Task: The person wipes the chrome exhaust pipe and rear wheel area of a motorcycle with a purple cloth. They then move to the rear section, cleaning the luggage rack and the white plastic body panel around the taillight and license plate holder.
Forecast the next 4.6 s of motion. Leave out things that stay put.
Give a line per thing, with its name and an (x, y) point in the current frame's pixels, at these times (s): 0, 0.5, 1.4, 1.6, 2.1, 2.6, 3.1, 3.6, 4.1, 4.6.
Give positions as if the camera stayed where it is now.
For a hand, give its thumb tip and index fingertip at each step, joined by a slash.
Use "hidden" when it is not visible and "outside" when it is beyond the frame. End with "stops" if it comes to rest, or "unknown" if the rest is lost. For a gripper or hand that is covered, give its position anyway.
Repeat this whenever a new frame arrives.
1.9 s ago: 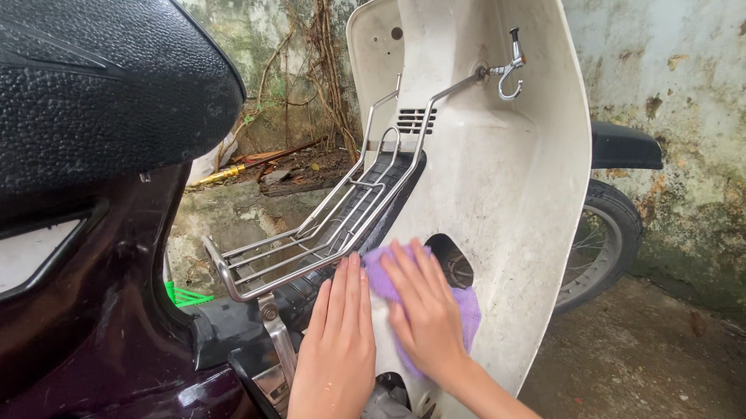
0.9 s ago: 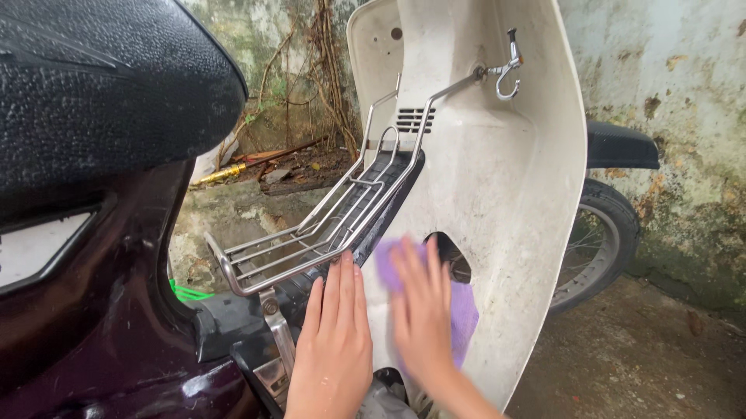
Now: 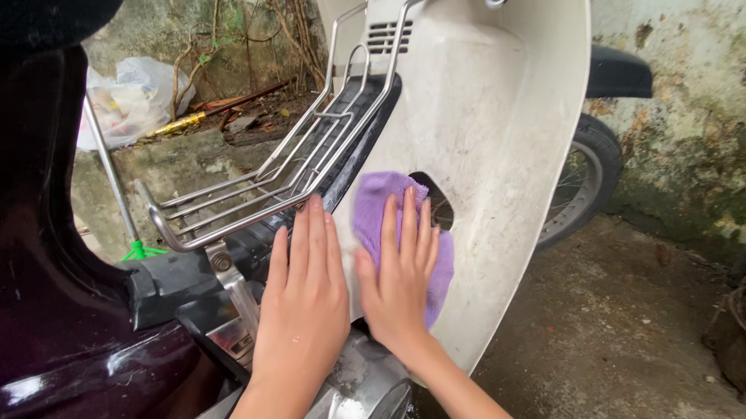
purple cleaning cloth: (402, 239) (407, 231) (415, 283) (446, 320) (474, 183) (497, 201) (466, 228) (446, 240) (446, 262) (444, 258)
left hand: (338, 271)/(328, 213) (339, 279)/(328, 216) (338, 279)/(329, 216) (365, 285)/(339, 215) (383, 269)/(358, 197) (395, 265)/(379, 192) (392, 285)/(385, 200) (389, 284)/(372, 197) stops
right hand: (362, 247)/(390, 197) (367, 194)/(364, 149) (388, 324)/(383, 291) (423, 324)/(436, 288) (453, 139)/(474, 95) (472, 161)/(483, 118) (423, 224)/(404, 205) (432, 206)/(408, 177) (426, 225)/(403, 199) (421, 212)/(403, 194)

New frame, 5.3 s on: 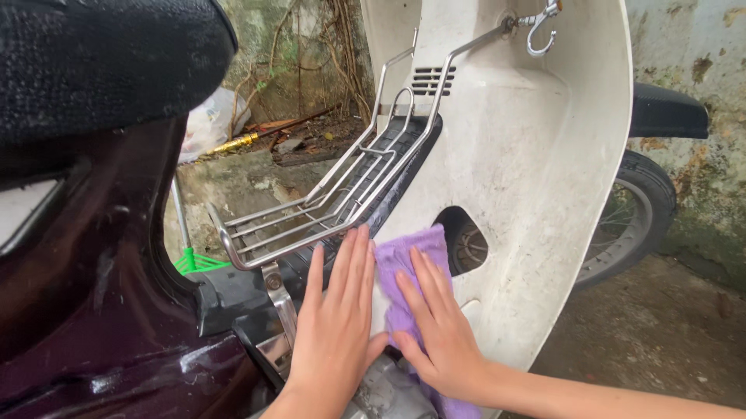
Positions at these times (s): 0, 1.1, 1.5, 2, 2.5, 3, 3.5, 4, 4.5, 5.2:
purple cleaning cloth: (421, 303) (438, 204) (422, 268) (485, 355) (588, 221) (553, 298) (527, 360) (504, 386) (544, 292) (518, 350)
left hand: (389, 337)/(375, 243) (390, 320)/(370, 242) (383, 325)/(363, 244) (389, 327)/(375, 250) (410, 321)/(409, 251) (420, 329)/(428, 261) (420, 323)/(429, 259) (416, 320)/(427, 262) (415, 320)/(428, 263) (411, 330)/(426, 274)
right hand: (396, 329)/(396, 274) (432, 144)/(437, 104) (380, 294)/(386, 240) (475, 327)/(445, 326) (518, 194)/(554, 162) (515, 277)/(524, 226) (500, 334)/(502, 316) (477, 380)/(473, 347) (518, 255)/(516, 235) (501, 326)/(500, 318)

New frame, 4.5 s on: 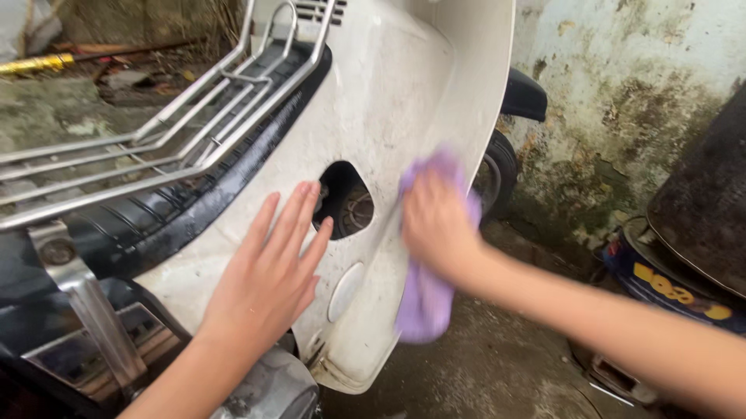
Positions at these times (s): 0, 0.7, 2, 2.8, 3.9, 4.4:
purple cleaning cloth: (435, 244) (407, 301) (412, 301) (404, 143) (401, 160) (407, 163)
left hand: (313, 280)/(330, 216) (308, 291)/(327, 229) (294, 300)/(310, 231) (292, 301)/(310, 227) (317, 253)/(306, 177) (316, 256)/(307, 177)
right hand: (415, 211)/(414, 191) (393, 280)/(393, 273) (379, 272)/(404, 275) (370, 157)/(413, 111) (380, 155)/(399, 120) (382, 173)/(414, 139)

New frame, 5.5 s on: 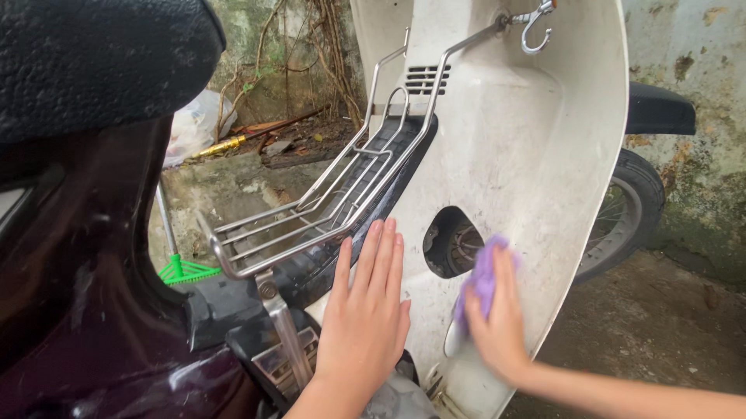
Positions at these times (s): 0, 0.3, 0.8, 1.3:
purple cleaning cloth: (484, 283) (429, 332) (409, 269) (418, 252)
left hand: (410, 303)/(400, 234) (397, 299)/(400, 240) (374, 323)/(369, 246) (370, 330)/(358, 259)
right hand: (471, 288)/(497, 246) (415, 385)/(405, 316) (379, 271)/(368, 240) (398, 231)/(387, 206)

